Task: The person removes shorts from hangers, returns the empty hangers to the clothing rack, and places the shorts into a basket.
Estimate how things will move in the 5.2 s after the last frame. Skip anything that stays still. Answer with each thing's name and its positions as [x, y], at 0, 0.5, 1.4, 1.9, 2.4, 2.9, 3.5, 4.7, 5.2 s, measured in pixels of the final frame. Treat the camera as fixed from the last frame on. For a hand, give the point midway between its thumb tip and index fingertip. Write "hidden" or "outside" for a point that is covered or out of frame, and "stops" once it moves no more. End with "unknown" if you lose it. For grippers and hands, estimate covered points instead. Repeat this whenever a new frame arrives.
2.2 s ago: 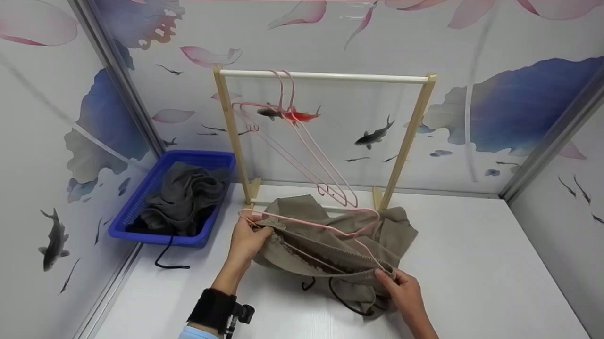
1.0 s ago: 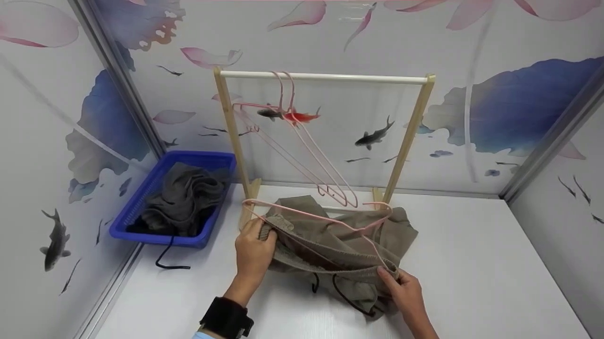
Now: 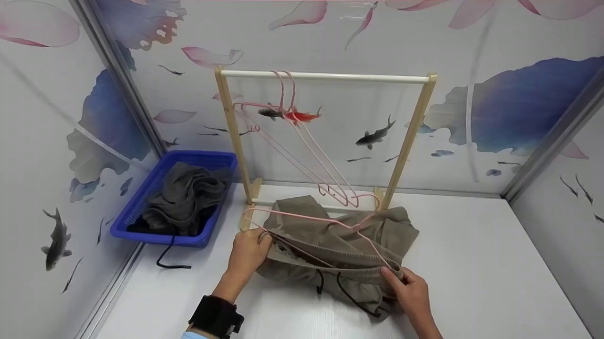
pink wire hanger: [330, 242] [331, 242] [335, 242] [335, 245] [333, 248] [334, 247] [335, 248] [347, 236] [341, 240]
left hand: [269, 240] [274, 235] [277, 230] [273, 233] [272, 231] [275, 235] [274, 233] [283, 227] [280, 217]
right hand: [391, 275] [391, 276] [392, 275] [393, 274] [379, 258] [380, 254] [381, 260] [388, 250] [383, 253]

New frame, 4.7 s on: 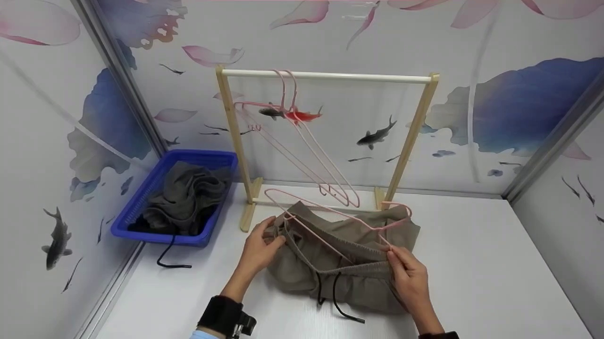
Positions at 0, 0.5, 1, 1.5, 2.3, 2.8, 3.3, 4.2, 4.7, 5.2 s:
pink wire hanger: [348, 236] [342, 240] [338, 246] [335, 249] [328, 252] [322, 250] [317, 247] [307, 242] [302, 239] [301, 236]
left hand: [284, 227] [281, 217] [307, 221] [335, 233] [343, 235] [337, 233] [328, 229] [313, 223] [306, 220] [304, 216]
right hand: [389, 251] [385, 253] [380, 256] [377, 259] [382, 262] [381, 268] [382, 273] [383, 274] [384, 273] [389, 270]

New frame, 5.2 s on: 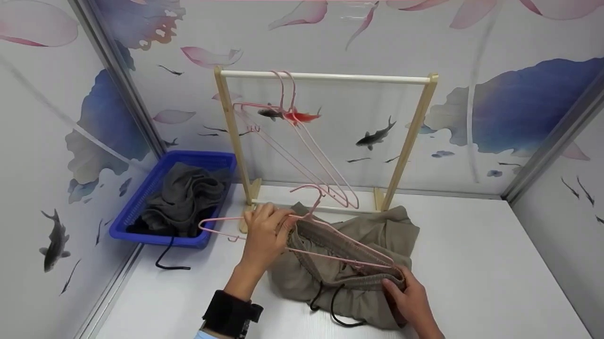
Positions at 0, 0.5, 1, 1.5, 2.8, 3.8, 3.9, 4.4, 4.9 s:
pink wire hanger: [300, 237] [308, 237] [318, 240] [327, 241] [351, 234] [367, 228] [368, 227] [374, 215] [374, 191]
left hand: [303, 218] [310, 220] [321, 220] [331, 221] [320, 215] [306, 211] [305, 210] [302, 203] [299, 195]
right hand: [389, 271] [394, 261] [393, 258] [396, 260] [419, 262] [431, 259] [432, 259] [437, 252] [437, 230]

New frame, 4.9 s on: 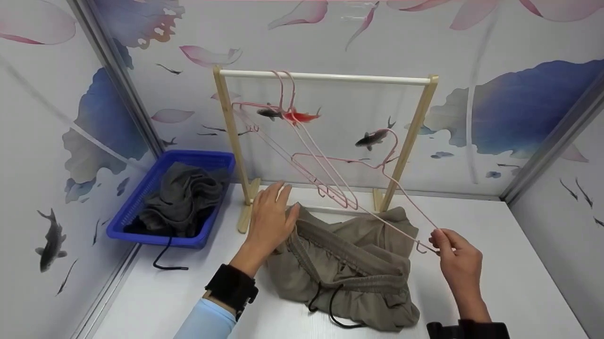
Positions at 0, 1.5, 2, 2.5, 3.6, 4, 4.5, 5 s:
pink wire hanger: [373, 192] [344, 138] [344, 141] [343, 145] [348, 147] [354, 146] stops
left hand: [298, 195] [294, 187] [296, 190] [296, 194] [296, 210] [298, 219] [306, 234] [318, 246]
right hand: [436, 232] [415, 179] [413, 181] [409, 184] [406, 215] [405, 228] [402, 245] [397, 255]

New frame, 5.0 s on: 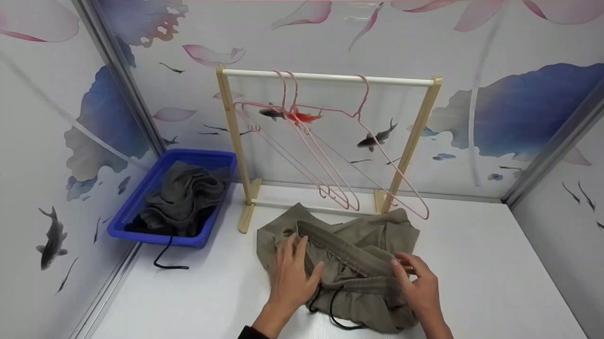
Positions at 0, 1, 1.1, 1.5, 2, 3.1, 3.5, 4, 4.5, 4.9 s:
khaki drawstring shorts: [343, 268] [343, 268] [343, 268] [343, 268] [344, 268] [341, 266] [340, 266] [339, 269] [333, 270] [323, 266]
left hand: [319, 247] [348, 268] [351, 269] [354, 268] [357, 269] [350, 270] [339, 266] [335, 270] [327, 273] [315, 262]
right hand: [398, 256] [392, 259] [392, 260] [391, 260] [386, 260] [371, 261] [365, 261] stops

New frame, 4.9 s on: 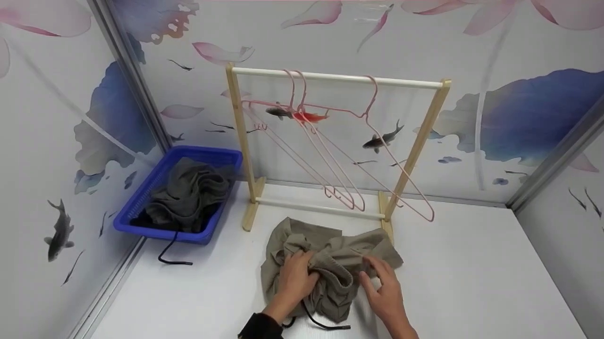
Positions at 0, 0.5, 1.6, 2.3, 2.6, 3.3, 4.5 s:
khaki drawstring shorts: [327, 266] [308, 252] [268, 212] [235, 184] [224, 174] [194, 161] [187, 184]
left hand: [319, 261] [298, 241] [251, 207] [218, 181] [202, 169] [170, 150] [185, 181]
right hand: [366, 262] [359, 266] [357, 268] [354, 258] [353, 248] [353, 243] [357, 249]

